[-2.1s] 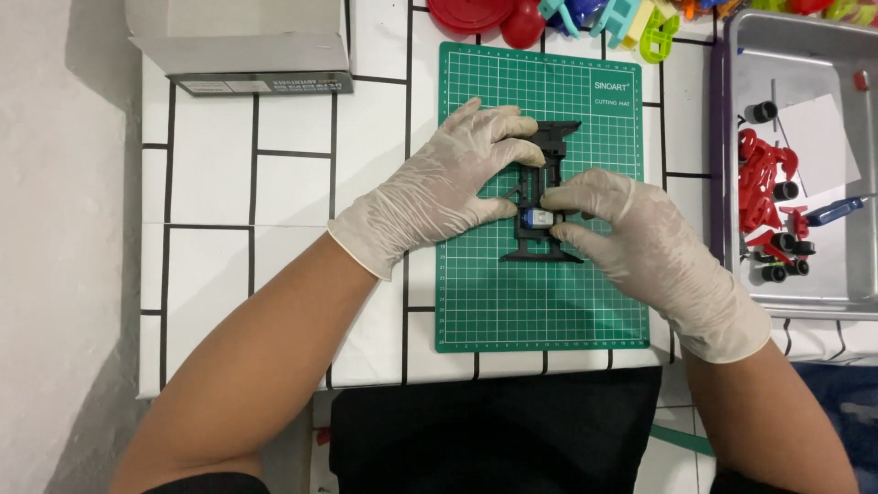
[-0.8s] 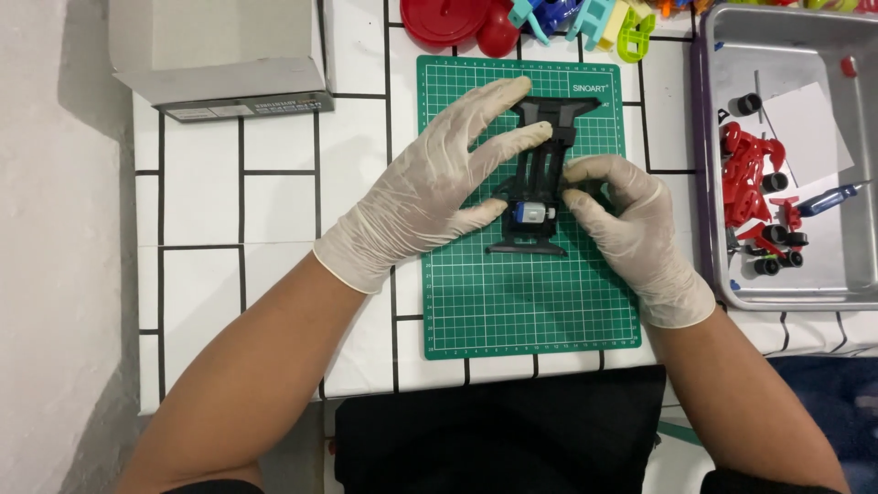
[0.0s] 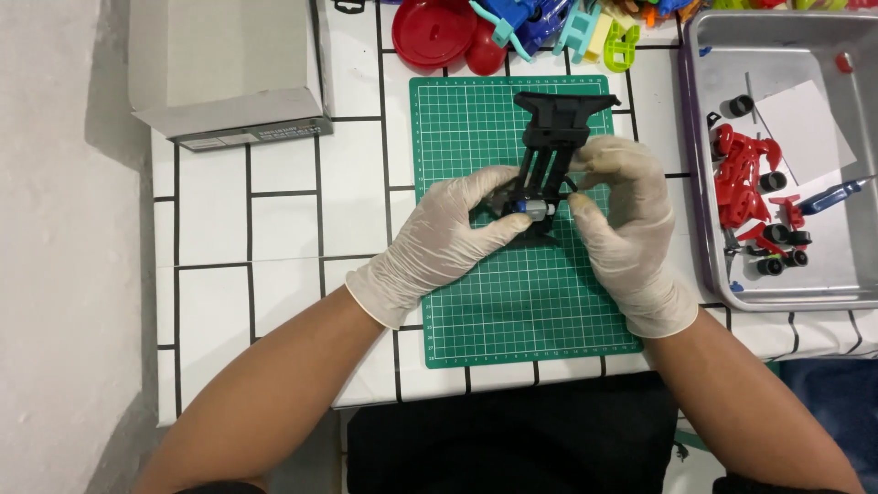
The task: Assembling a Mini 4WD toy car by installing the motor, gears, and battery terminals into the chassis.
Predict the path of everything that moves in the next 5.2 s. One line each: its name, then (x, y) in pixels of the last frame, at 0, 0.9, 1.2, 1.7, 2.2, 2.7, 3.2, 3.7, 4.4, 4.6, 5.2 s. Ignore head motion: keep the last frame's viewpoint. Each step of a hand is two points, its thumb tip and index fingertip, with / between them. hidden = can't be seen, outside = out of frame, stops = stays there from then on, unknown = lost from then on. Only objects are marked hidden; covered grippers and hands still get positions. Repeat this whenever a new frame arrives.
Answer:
black toy car chassis: (547, 165) (538, 161) (534, 161) (535, 155) (544, 197) (541, 202) (545, 196) (522, 152) (521, 155) (515, 162) (507, 181)
small silver and blue motor: (532, 209) (528, 204) (528, 204) (524, 200) (533, 229) (535, 232) (538, 229) (520, 187) (521, 186) (515, 190) (510, 207)
left hand: (540, 221)/(541, 172) (532, 213)/(532, 182) (534, 213)/(532, 186) (537, 207)/(533, 175) (538, 241)/(542, 205) (534, 241)/(533, 212) (543, 232)/(537, 203) (533, 185)/(521, 155) (491, 168)/(496, 144) (493, 179)/(500, 158) (487, 200)/(497, 190)
right hand: (567, 193)/(591, 164) (521, 221)/(524, 184) (522, 223)/(521, 186) (514, 221)/(528, 186) (557, 182)/(590, 120) (561, 188)/(563, 135) (577, 178)/(576, 126) (515, 248)/(547, 148) (521, 241)/(553, 151) (522, 245)/(546, 155) (523, 260)/(528, 184)

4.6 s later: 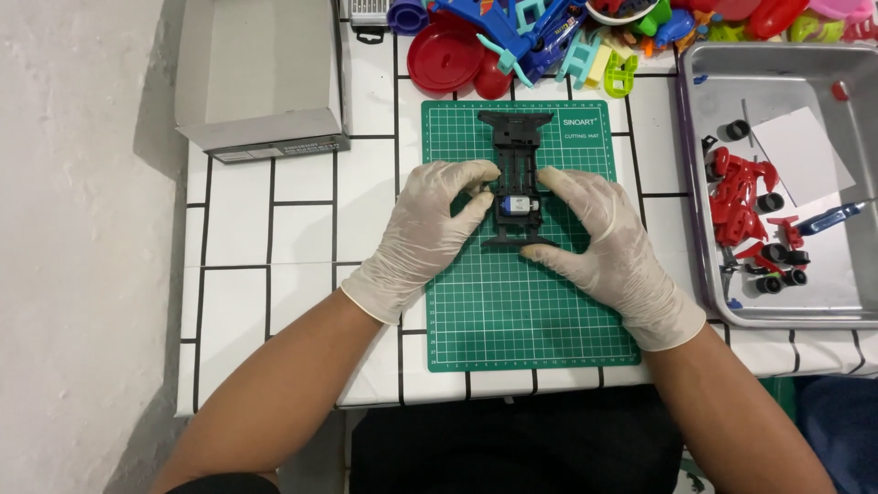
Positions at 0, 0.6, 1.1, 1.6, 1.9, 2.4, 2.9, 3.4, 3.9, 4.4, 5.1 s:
black toy car chassis: (516, 178) (510, 197) (510, 197) (510, 197) (509, 198) (510, 198) (511, 198) (512, 195) (512, 191) (515, 191) (521, 204)
small silver and blue motor: (516, 204) (512, 221) (511, 222) (511, 223) (510, 223) (510, 223) (512, 223) (511, 221) (515, 218) (514, 220) (521, 228)
left hand: (495, 194)/(502, 175) (491, 214)/(499, 205) (505, 229)/(503, 213) (514, 250)/(502, 212) (511, 244)/(502, 212) (510, 243)/(506, 213) (512, 245)/(507, 212) (512, 244)/(504, 209) (510, 215)/(511, 183) (495, 202)/(503, 180) (497, 211)/(508, 187)
right hand: (521, 256)/(544, 173) (524, 271)/(528, 200) (523, 269)/(529, 202) (520, 268)/(532, 193) (518, 271)/(528, 198) (517, 270)/(526, 200) (516, 273)/(524, 201) (517, 274)/(523, 197) (525, 264)/(527, 191) (525, 273)/(526, 195) (557, 211)/(552, 193)

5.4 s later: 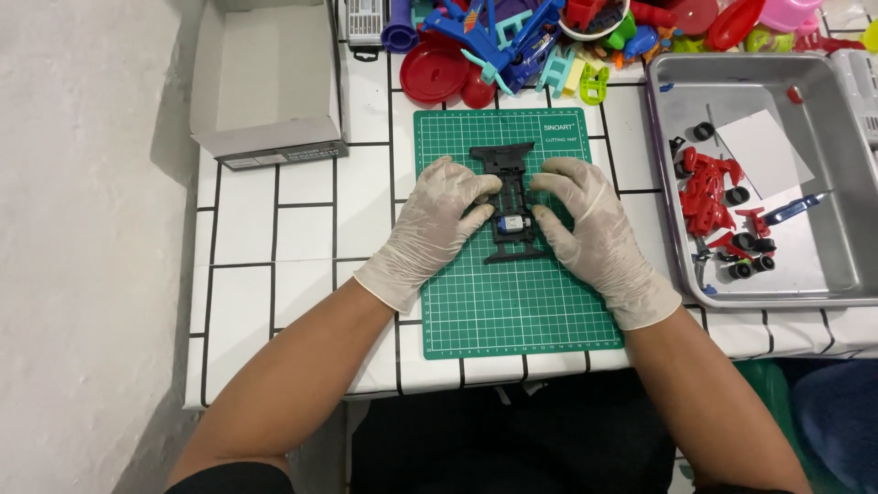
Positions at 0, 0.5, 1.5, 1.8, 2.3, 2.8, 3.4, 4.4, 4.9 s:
black toy car chassis: (510, 202) (512, 210) (515, 213) (515, 167) stops
black rubber tire: (744, 240) (744, 240) (744, 240) (744, 240) (744, 240) (744, 240) (744, 240) (667, 201) (627, 180)
black wheel hub: (764, 244) (764, 244) (764, 244) (764, 244) (764, 244) (764, 244) (764, 244) (766, 232) (662, 192)
left hand: (492, 208)/(499, 184) (495, 209)/(494, 151) (492, 204)/(495, 158) (489, 201)/(492, 158) (481, 180)/(440, 217) (473, 176)/(451, 209) (494, 174)/(489, 137) (702, 275)/(707, 247) (645, 186)/(645, 163)
right hand: (535, 206)/(531, 182) (532, 210)/(512, 182) (554, 200)/(533, 169) (561, 195)/(543, 171) (565, 189)/(577, 212) (563, 194)/(573, 208) (792, 227)/(778, 206) (776, 242)/(763, 216) (640, 205)/(658, 169)

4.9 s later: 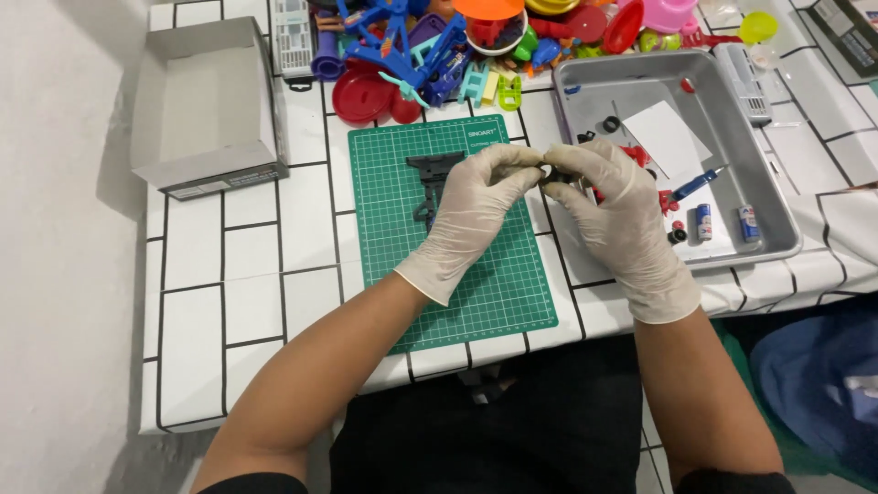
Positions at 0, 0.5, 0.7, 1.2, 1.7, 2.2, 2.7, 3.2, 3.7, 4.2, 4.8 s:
black rubber tire: (543, 172) (484, 167) (489, 170) (498, 179) (504, 178) (505, 181) (503, 179) (505, 180) (499, 175) (502, 183) (492, 186)
black wheel hub: (558, 176) (498, 174) (496, 178) (503, 177) (508, 176) (509, 180) (506, 179) (505, 180) (500, 175) (502, 183) (492, 186)
left hand: (544, 172)/(542, 152) (480, 173)/(479, 150) (483, 176)/(482, 155) (489, 182)/(488, 162) (501, 191)/(496, 160) (498, 191)/(495, 162) (496, 187)/(494, 160) (494, 184)/(496, 161) (491, 182)/(489, 158) (478, 177)/(478, 147) (507, 186)/(511, 167)
right hand: (543, 189)/(550, 155) (491, 181)/(501, 160) (492, 185)/(501, 163) (493, 185)/(506, 168) (501, 189)/(509, 159) (500, 190)/(510, 164) (495, 190)/(506, 165) (497, 188)/(509, 169) (489, 192)/(502, 157) (484, 196)/(491, 167) (544, 181)/(539, 163)

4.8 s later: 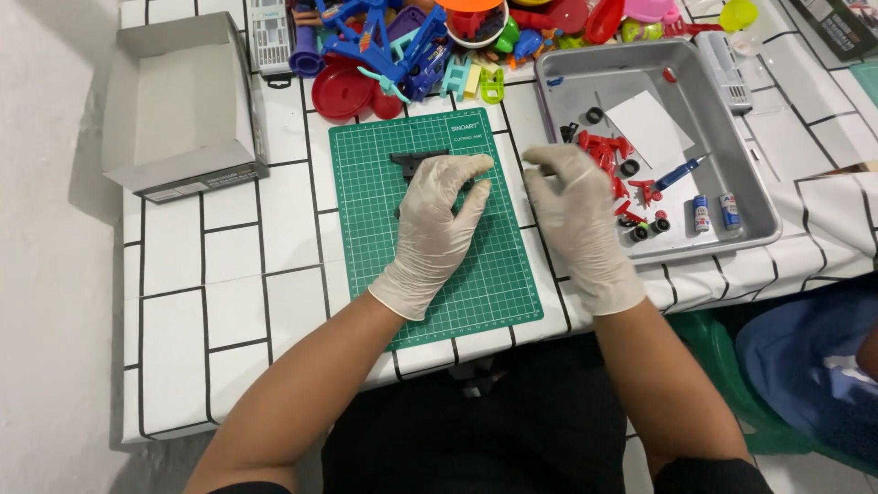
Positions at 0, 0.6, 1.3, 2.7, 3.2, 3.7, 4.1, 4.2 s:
black wheel hub: (628, 167) (635, 168) (648, 136) (466, 166) (472, 161) stops
black rubber tire: (568, 132) (599, 116) (599, 113) (460, 160) (466, 157) stops
left hand: (487, 180)/(490, 160) (560, 126)/(570, 125) (603, 116)/(603, 111) (450, 154)/(454, 145) (470, 169)/(462, 142) (461, 162)/(459, 141) (464, 155)/(466, 141) (465, 155)/(468, 143)
right hand: (525, 174)/(520, 156) (644, 171)/(643, 168) (643, 147)/(654, 125) (454, 175)/(466, 150) (459, 174)/(473, 147) (473, 166)/(472, 149) (474, 164)/(472, 158) (474, 164)/(474, 158)

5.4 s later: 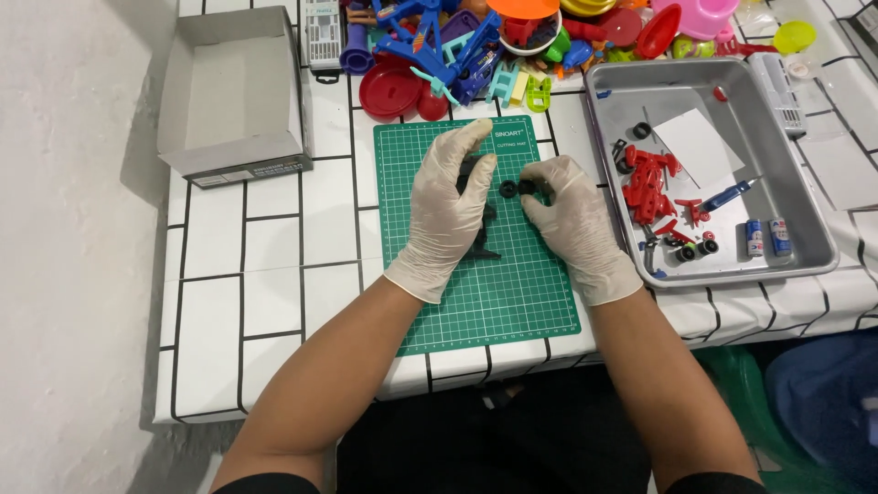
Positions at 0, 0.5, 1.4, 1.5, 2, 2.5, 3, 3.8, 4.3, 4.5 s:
black wheel hub: (707, 247) (707, 247) (717, 247) (719, 244) (733, 233) (646, 184) (495, 180) (502, 186) stops
black rubber tire: (623, 166) (623, 166) (628, 162) (629, 162) (631, 160) (603, 162) (481, 173) (498, 183) (502, 186) (504, 189)
left hand: (491, 156)/(485, 123) (545, 185)/(542, 147) (616, 158)/(613, 144) (620, 159)/(620, 145) (622, 172)/(614, 156) (605, 182)/(618, 153) (484, 182)/(477, 146) (510, 199)/(504, 165) (503, 193)/(501, 167) (503, 191)/(504, 172)
right hand: (522, 200)/(518, 174) (535, 188)/(534, 165) (716, 252)/(705, 239) (717, 253)/(705, 238) (730, 243)/(719, 224) (630, 198)/(643, 163) (489, 191)/(500, 167) (501, 195)/(512, 162) (497, 197)/(507, 173) (500, 197)/(511, 182)

